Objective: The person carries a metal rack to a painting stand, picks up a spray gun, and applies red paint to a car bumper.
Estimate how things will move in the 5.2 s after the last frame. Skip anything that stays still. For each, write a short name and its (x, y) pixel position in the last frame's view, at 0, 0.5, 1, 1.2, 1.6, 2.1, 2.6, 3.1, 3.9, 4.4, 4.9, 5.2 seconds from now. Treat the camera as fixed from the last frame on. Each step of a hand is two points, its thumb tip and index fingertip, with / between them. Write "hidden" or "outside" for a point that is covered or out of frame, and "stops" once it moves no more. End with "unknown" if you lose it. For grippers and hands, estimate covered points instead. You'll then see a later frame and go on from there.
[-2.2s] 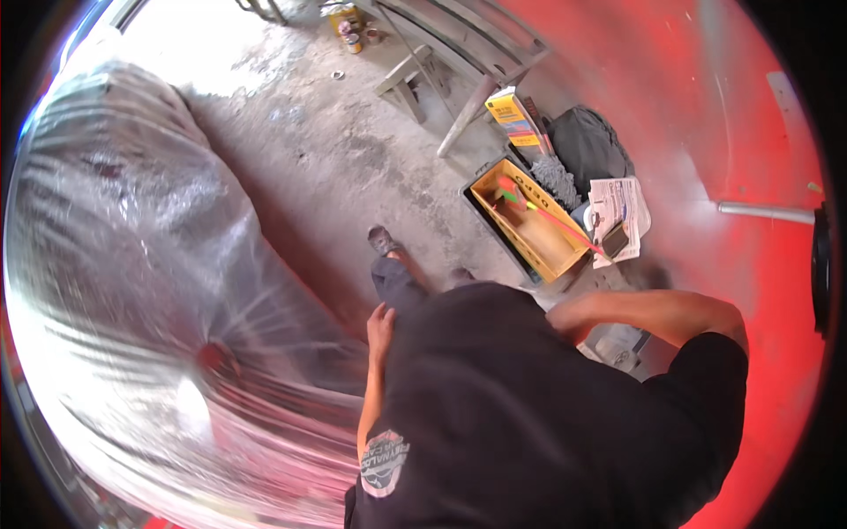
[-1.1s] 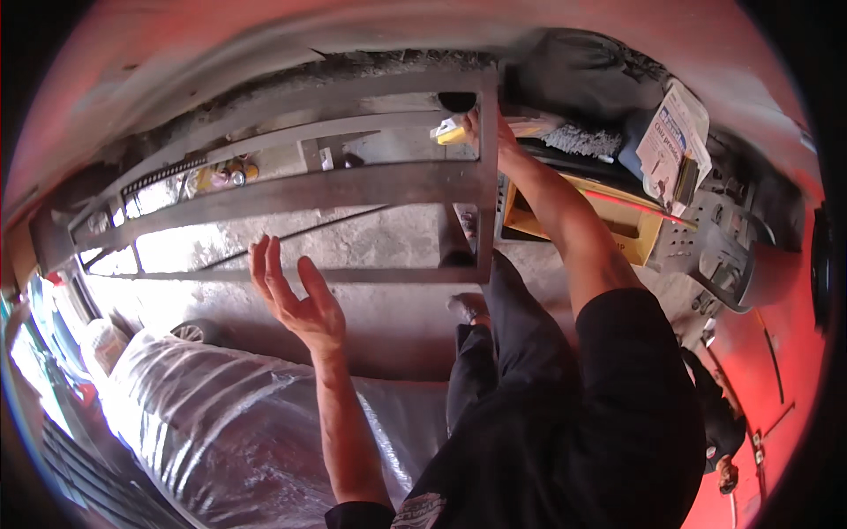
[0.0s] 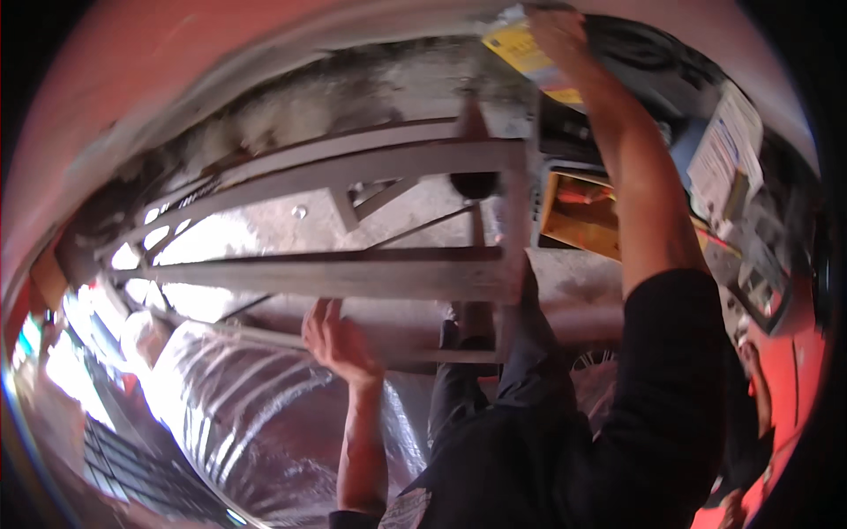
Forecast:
long gray metal rack: (304, 251) (304, 251) (304, 251) (304, 251) (304, 251) (304, 251) (154, 242) (156, 248) (112, 316) (101, 422) (124, 466) (149, 504)
flat yellow printed package: (532, 57) (511, 102) stops
left hand: (351, 319)/(337, 296) (381, 292)/(359, 273) (353, 394)/(353, 382) (286, 379)/(283, 369) (195, 345)/(192, 334) (121, 291)/(123, 287) (115, 243)/(123, 241) (117, 238)/(123, 236) (89, 303)/(95, 301) (75, 380)/(77, 379) (99, 388)/(93, 383) (97, 422)/(89, 419)
right hand: (547, 30)/(546, 20) (603, 148)/(606, 117) (494, 316)/(499, 316) (354, 318)/(361, 306) (316, 305)/(322, 303) (209, 296)/(215, 294) (225, 347)/(223, 345) (200, 345)/(203, 339) (129, 317)/(124, 318) (108, 365)/(110, 369) (124, 426)/(128, 429) (135, 454)/(139, 461)

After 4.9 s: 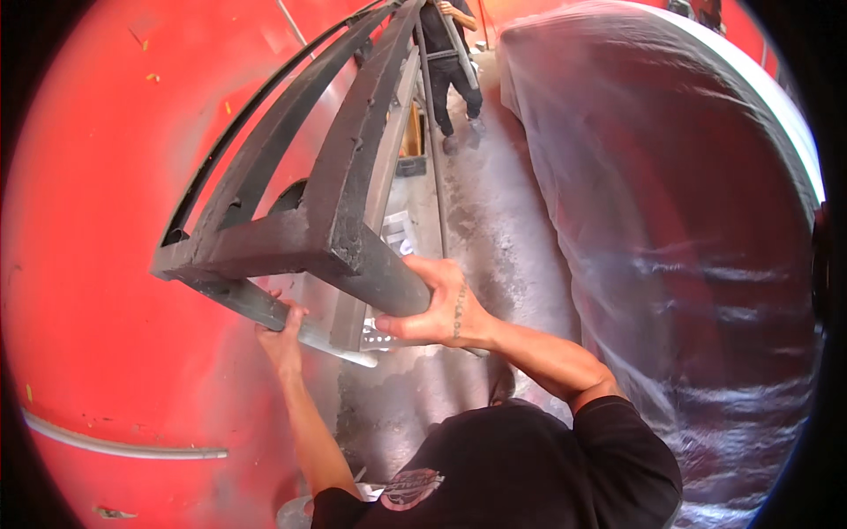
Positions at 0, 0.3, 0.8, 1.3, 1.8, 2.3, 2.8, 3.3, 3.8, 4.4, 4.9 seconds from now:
long gray metal rack: (324, 139) (353, 71) (323, 40) (334, 28) (349, 28) (342, 33) (346, 32) (354, 24) (375, 17) outside outside
left hand: (297, 305)/(283, 292) (280, 200)/(267, 199) (253, 160)/(248, 163) (281, 125)/(278, 129) (299, 115)/(297, 120) (292, 110)/(290, 115) (292, 113)/(291, 118) (313, 91)/(309, 97) (332, 67)/(334, 73) (350, 45)/(349, 49) (371, 35)/(369, 39)
right hand: (388, 322)/(391, 291) (378, 183)/(378, 160) (316, 121)/(317, 102) (331, 88)/(328, 80) (347, 83)/(343, 73) (341, 92)/(339, 80) (348, 86)/(346, 74) (368, 73)/(366, 62) (382, 58)/(380, 50) (391, 33)/(392, 27) (403, 25)/(402, 20)

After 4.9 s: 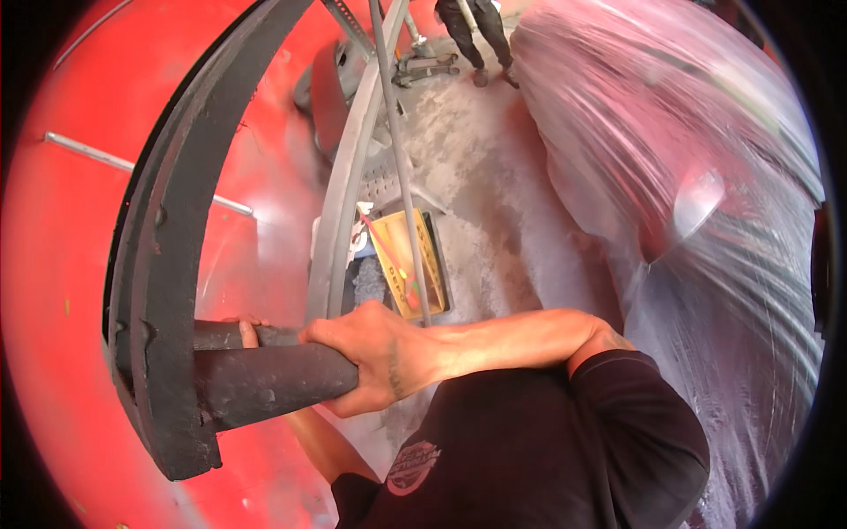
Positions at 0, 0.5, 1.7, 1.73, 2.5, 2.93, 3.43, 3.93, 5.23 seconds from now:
long gray metal rack: (218, 139) (298, 34) outside outside outside outside outside outside outside
left hand: (259, 328)/(263, 319) (249, 200)/(248, 194) (280, 46)/(276, 45) (283, 43)/(280, 42) outside outside outside outside outside
right hand: (332, 390)/(310, 348) (328, 222)/(319, 180) (307, 32)/(308, 17) (309, 30)/(310, 15) (356, 1)/outside outside outside outside outside

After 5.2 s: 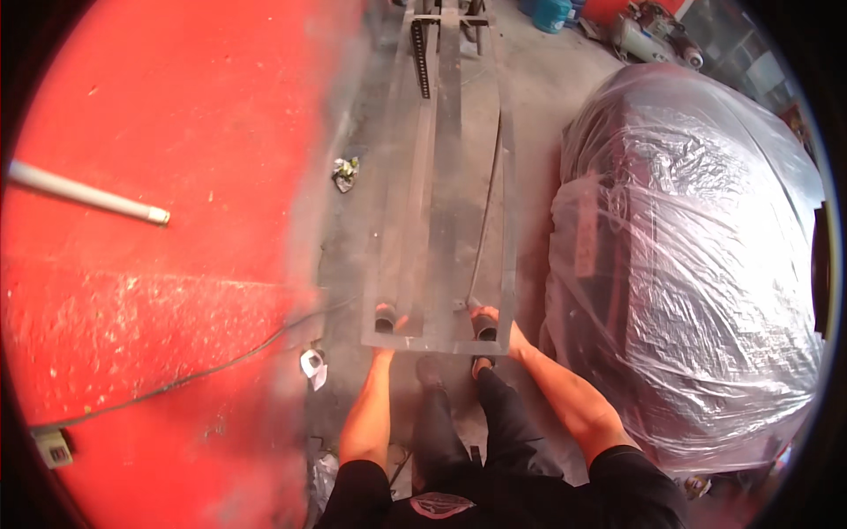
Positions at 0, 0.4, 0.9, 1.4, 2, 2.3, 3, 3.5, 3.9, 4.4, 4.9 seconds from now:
long gray metal rack: (446, 172) (468, 170) (464, 182) (459, 130) (459, 123) (450, 120) (455, 123) (463, 124) (459, 129) (454, 116) (453, 119)
left hand: (399, 319)/(383, 307) (419, 294)/(401, 284) (423, 302)/(405, 289) (392, 301)/(412, 306) (408, 285)/(424, 293) (384, 280)/(403, 289) (358, 257)/(348, 252) (401, 251)/(391, 243) (398, 255)/(378, 242) (394, 248)/(374, 237) (363, 310)/(358, 316)
right hand: (478, 332)/(475, 322) (493, 310)/(491, 287) (500, 307)/(495, 291) (517, 284)/(512, 276) (495, 286)/(513, 276) (471, 288)/(491, 277) (474, 288)/(499, 274) (483, 299)/(508, 280) (485, 349)/(500, 328) (507, 390)/(517, 375) (495, 448)/(489, 447)

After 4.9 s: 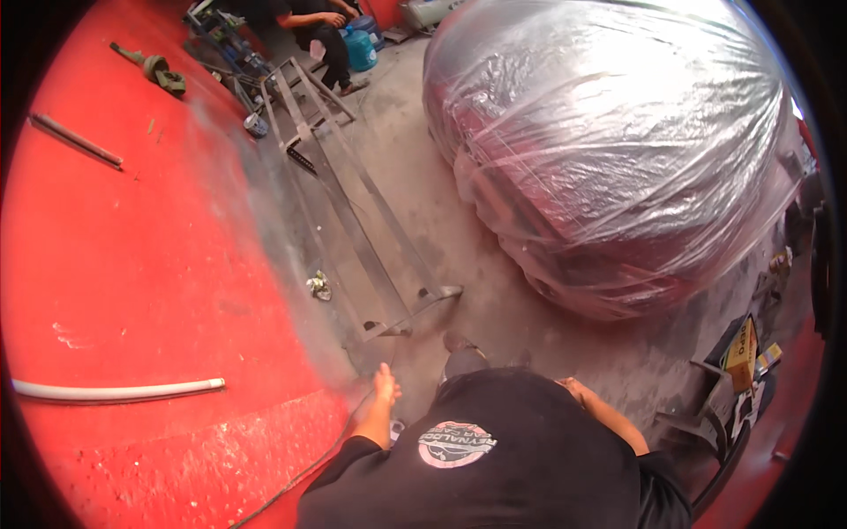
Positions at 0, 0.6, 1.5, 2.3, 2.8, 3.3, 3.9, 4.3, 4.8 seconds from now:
left hand: (384, 362)/(387, 370) (467, 346)/(463, 345) (643, 342)/(627, 329) (747, 299)/(739, 297) (760, 248)/(751, 249) (774, 207)/(766, 206) (773, 182)/(766, 186) (767, 158)/(764, 165) (777, 151)/(773, 154)
right hand: (549, 379)/(549, 382) (539, 385)/(549, 384) (656, 373)/(646, 375) (728, 360)/(719, 360) (788, 273)/(783, 276) (781, 263)/(778, 268) (793, 209)/(789, 214) (785, 182)/(783, 183) (783, 191)/(781, 192)

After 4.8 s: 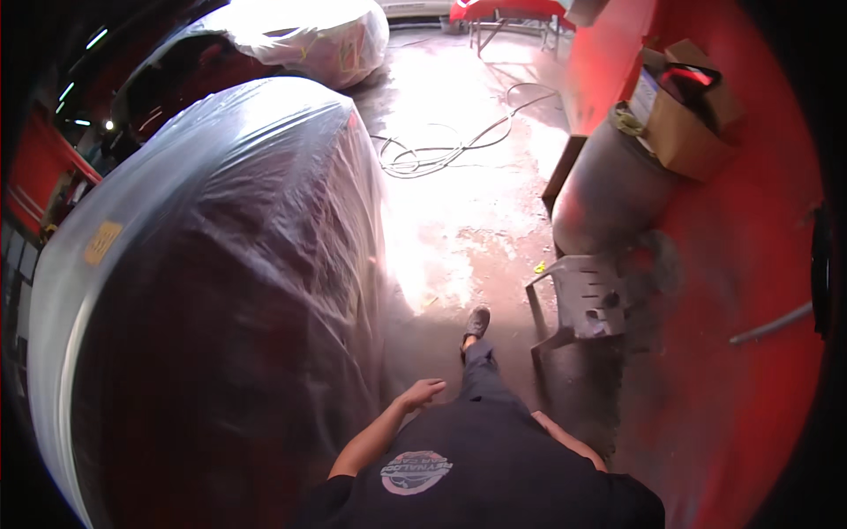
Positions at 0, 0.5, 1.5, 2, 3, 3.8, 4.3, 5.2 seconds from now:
left hand: (444, 386)/(442, 385) (420, 274)/(406, 282) (400, 159)/(398, 172) (390, 126)/(387, 140) outside outside outside (273, 13)/(276, 16)
right hand: (523, 418)/(519, 418) (507, 224)/(503, 224) (462, 142)/(456, 146) (428, 116)/(426, 120) (399, 108)/(399, 113) (407, 101)/(403, 106) (398, 105)/(396, 110) (330, 100)/(329, 104)

